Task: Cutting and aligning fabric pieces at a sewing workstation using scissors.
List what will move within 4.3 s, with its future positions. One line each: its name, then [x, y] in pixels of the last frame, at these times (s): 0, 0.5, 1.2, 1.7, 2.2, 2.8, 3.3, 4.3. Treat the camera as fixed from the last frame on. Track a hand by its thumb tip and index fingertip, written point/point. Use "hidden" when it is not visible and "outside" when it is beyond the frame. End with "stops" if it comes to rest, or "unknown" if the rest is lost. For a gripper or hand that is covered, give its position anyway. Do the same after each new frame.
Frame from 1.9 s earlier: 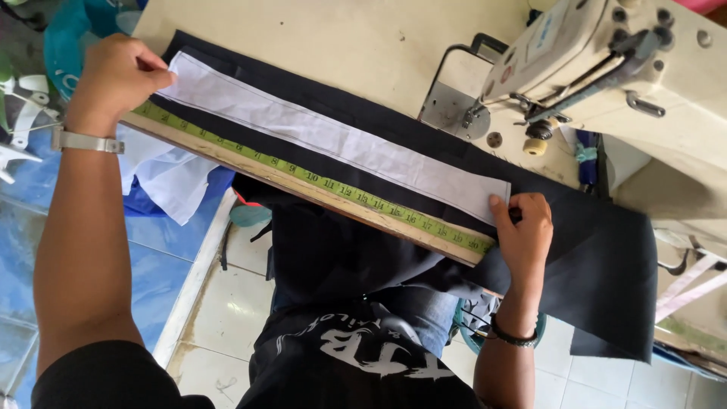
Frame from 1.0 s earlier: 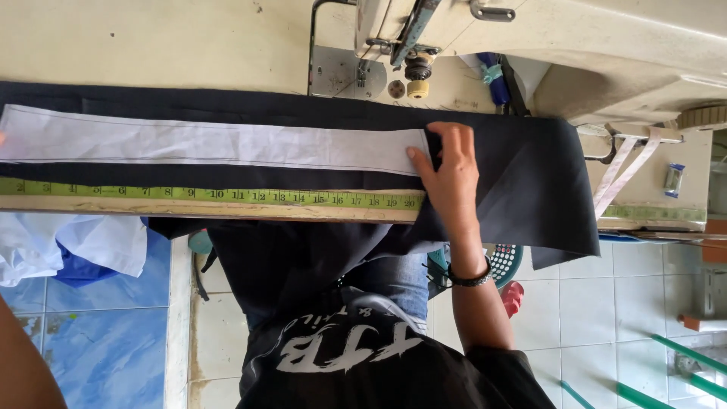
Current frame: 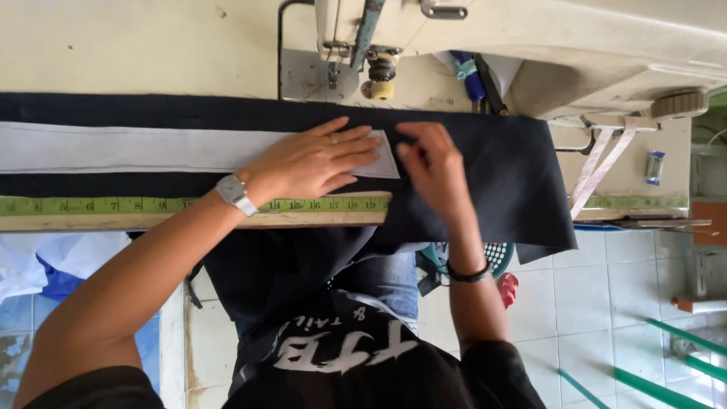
white fabric strip: [182, 150] [162, 146] [130, 67] [112, 66] [80, 72] [93, 103] [105, 93] [100, 76]
black fabric piece: [290, 115] [273, 114] [240, 63] [229, 65] [208, 70] [222, 94] [233, 87] [227, 78]
left hand: [355, 184]/[380, 157] [330, 199]/[360, 168] [287, 161]/[323, 137] [282, 166]/[318, 137] [280, 176]/[315, 148] [297, 188]/[330, 162] [304, 163]/[336, 149] [299, 157]/[332, 139]
right hand: [401, 147]/[400, 133] [390, 167]/[387, 140] [355, 160]/[348, 134] unknown

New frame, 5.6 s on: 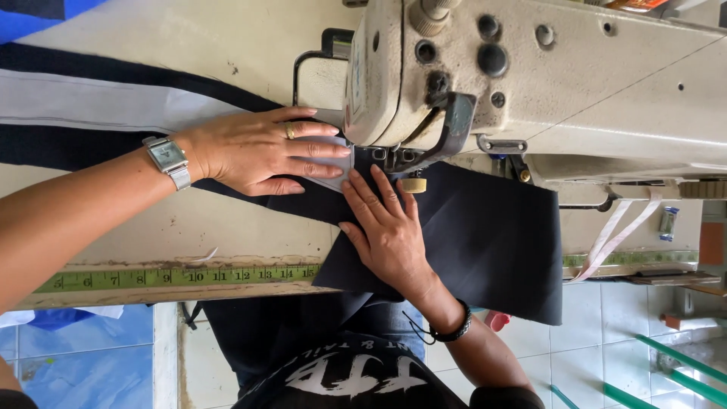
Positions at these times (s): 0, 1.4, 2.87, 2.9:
white fabric strip: [125, 108] [123, 101] [148, 57] [147, 57]
black fabric piece: [244, 100] [246, 94] [202, 106] [201, 106]
left hand: [301, 192]/[337, 175] [302, 191]/[341, 173] [305, 167]/[342, 142] [304, 167]/[342, 142]
right hand: [339, 225]/[342, 183] [598, 209]/[615, 187] [356, 197]/[350, 165] [356, 198]/[351, 166]

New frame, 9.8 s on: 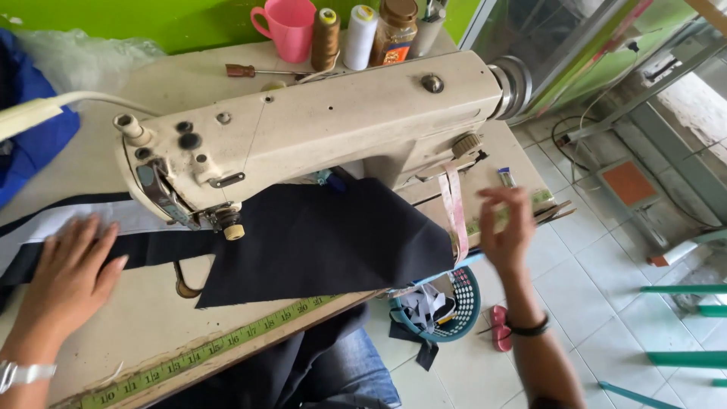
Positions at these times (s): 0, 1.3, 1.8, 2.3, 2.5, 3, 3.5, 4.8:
golden brown thread cone: [325, 41] [306, 21] [348, 148] [215, 375] [206, 372] [206, 358] [225, 346] [217, 366]
right hand: [494, 197]/[488, 194] [328, 27]/[335, 10] [401, 184]/[402, 113] [284, 337]/[275, 335] [237, 383]/[229, 370] [239, 352]/[238, 352] [234, 351]/[235, 355] [224, 339]/[224, 337]

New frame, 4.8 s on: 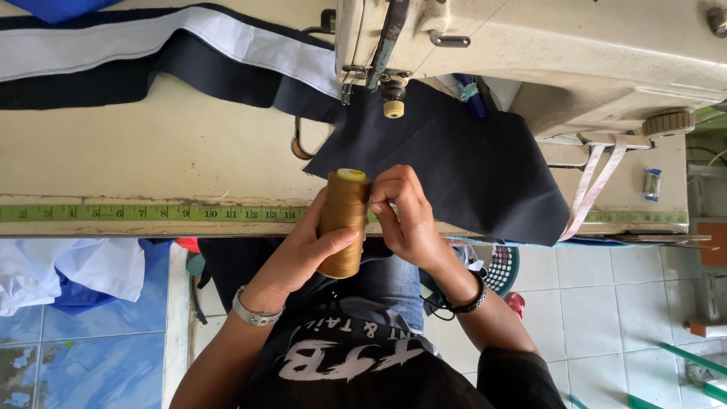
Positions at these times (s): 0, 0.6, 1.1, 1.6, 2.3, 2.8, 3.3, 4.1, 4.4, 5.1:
golden brown thread cone: [344, 223] [329, 187] [253, 189] [265, 170] [259, 134] [240, 136] [241, 135] hidden hidden hidden
blue thread snips: [470, 94] [470, 94] [470, 94] [470, 94] [464, 89] [444, 95] [298, 143] [452, 128] stops
length of golden thread: hidden hidden [469, 181] [458, 214] [458, 214] [458, 214] [458, 214] [458, 214] [473, 195] [511, 194]
left hand: [354, 236]/[351, 183] [357, 205]/[323, 153] [280, 224]/[259, 171] [279, 211]/[271, 153] [285, 167]/[268, 118] [251, 164]/[209, 95] [252, 156]/[216, 97] unknown
right hand: [370, 200]/[370, 199] [371, 221]/[365, 221] [633, 149]/[631, 154] [492, 194]/[491, 169] [468, 80]/[487, 69] [442, 106]/[454, 93] [299, 159]/[300, 125] [425, 158]/[428, 149] [469, 210]/[465, 203] [484, 199]/[484, 194]

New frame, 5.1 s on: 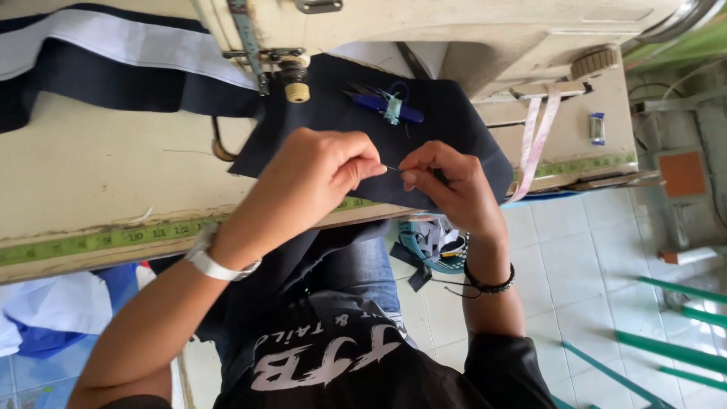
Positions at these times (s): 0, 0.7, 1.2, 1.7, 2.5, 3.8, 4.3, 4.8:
length of golden thread: [393, 169] hidden [231, 183] [251, 153] [243, 86] [237, 80] [232, 78] [229, 85]
left hand: [383, 173]/[374, 174] [172, 41]/[169, 75] [149, 183]/[159, 187] [266, 161]/[270, 160] [242, 94]/[242, 97] [241, 86]/[234, 89] [237, 79]/[230, 87] [240, 86]/[231, 88]
right hand: [406, 174]/[405, 169] [332, 183]/[296, 113] [316, 169]/[319, 176] [284, 149]/[285, 153] [269, 88]/[283, 91] [562, 141]/[538, 157] [672, 47]/[666, 60] unknown

